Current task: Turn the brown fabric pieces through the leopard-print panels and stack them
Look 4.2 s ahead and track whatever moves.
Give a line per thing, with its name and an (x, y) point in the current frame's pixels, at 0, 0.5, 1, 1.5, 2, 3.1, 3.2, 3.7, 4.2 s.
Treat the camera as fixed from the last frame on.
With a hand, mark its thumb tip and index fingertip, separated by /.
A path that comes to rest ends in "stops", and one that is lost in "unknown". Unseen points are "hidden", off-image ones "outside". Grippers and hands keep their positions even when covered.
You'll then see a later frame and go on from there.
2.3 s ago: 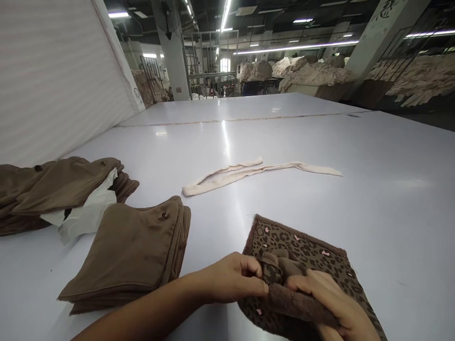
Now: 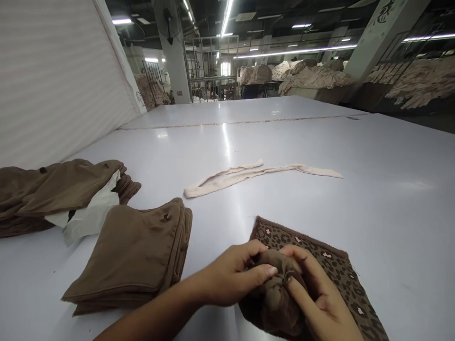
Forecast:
brown fabric piece with leopard-print inner side: (277, 289) (270, 295) (258, 295) (253, 289) (268, 296) (280, 269) (281, 267) (276, 273) (286, 282)
left hand: (272, 263)/(271, 265) (278, 242)/(267, 271) (275, 232)/(262, 254) (265, 225)/(265, 249) (267, 258)/(247, 266) (281, 281)/(271, 274) (281, 279)/(274, 278) (278, 292)/(264, 306) (289, 286)/(274, 300)
right hand: (291, 270)/(283, 252) (290, 256)/(292, 259) (275, 274)/(263, 267) (282, 266)/(268, 249) (329, 271)/(304, 261) (300, 266)/(293, 252) (303, 265)/(293, 252) (295, 265)/(287, 262) (304, 269)/(290, 261)

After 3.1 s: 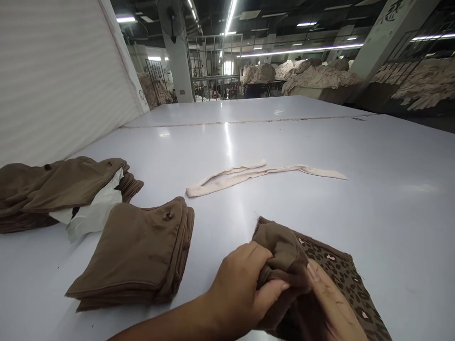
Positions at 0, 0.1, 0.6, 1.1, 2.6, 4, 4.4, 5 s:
brown fabric piece with leopard-print inner side: (283, 270) (284, 268) (280, 274) (290, 283) outside (257, 278) (302, 274) (291, 260)
left hand: (284, 283)/(274, 275) (285, 281)/(277, 279) (281, 293)/(267, 307) (293, 287)/(278, 301) (327, 318)/(327, 314) (252, 242)/(242, 242) (269, 244)/(254, 235) (287, 260)/(284, 267)
right hand: (303, 267)/(296, 253) (307, 266)/(297, 253) (299, 267)/(290, 263) (308, 271)/(293, 262) outside (304, 278)/(299, 280) (376, 272)/(377, 252) (305, 282)/(300, 271)

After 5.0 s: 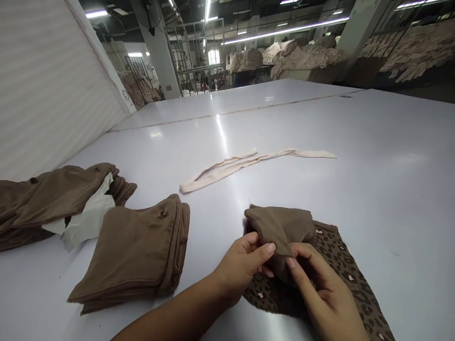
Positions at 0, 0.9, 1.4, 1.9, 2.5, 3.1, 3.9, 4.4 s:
brown fabric piece with leopard-print inner side: (281, 242) (287, 273) (272, 259) (268, 254) (261, 258) (260, 263) (263, 265) (269, 271)
left hand: (276, 242)/(275, 249) (268, 226)/(266, 249) (257, 220)/(269, 240) (297, 204)/(321, 211) (264, 213)/(263, 224) (272, 219)/(263, 231) (264, 231)/(267, 248) (282, 247)/(270, 242)
right hand: (294, 260)/(290, 251) (292, 271)/(280, 269) (294, 265)/(295, 270) (328, 225)/(323, 176) (274, 253)/(274, 249) (275, 252)/(285, 255) (278, 251)/(274, 255) (284, 243)/(275, 232)

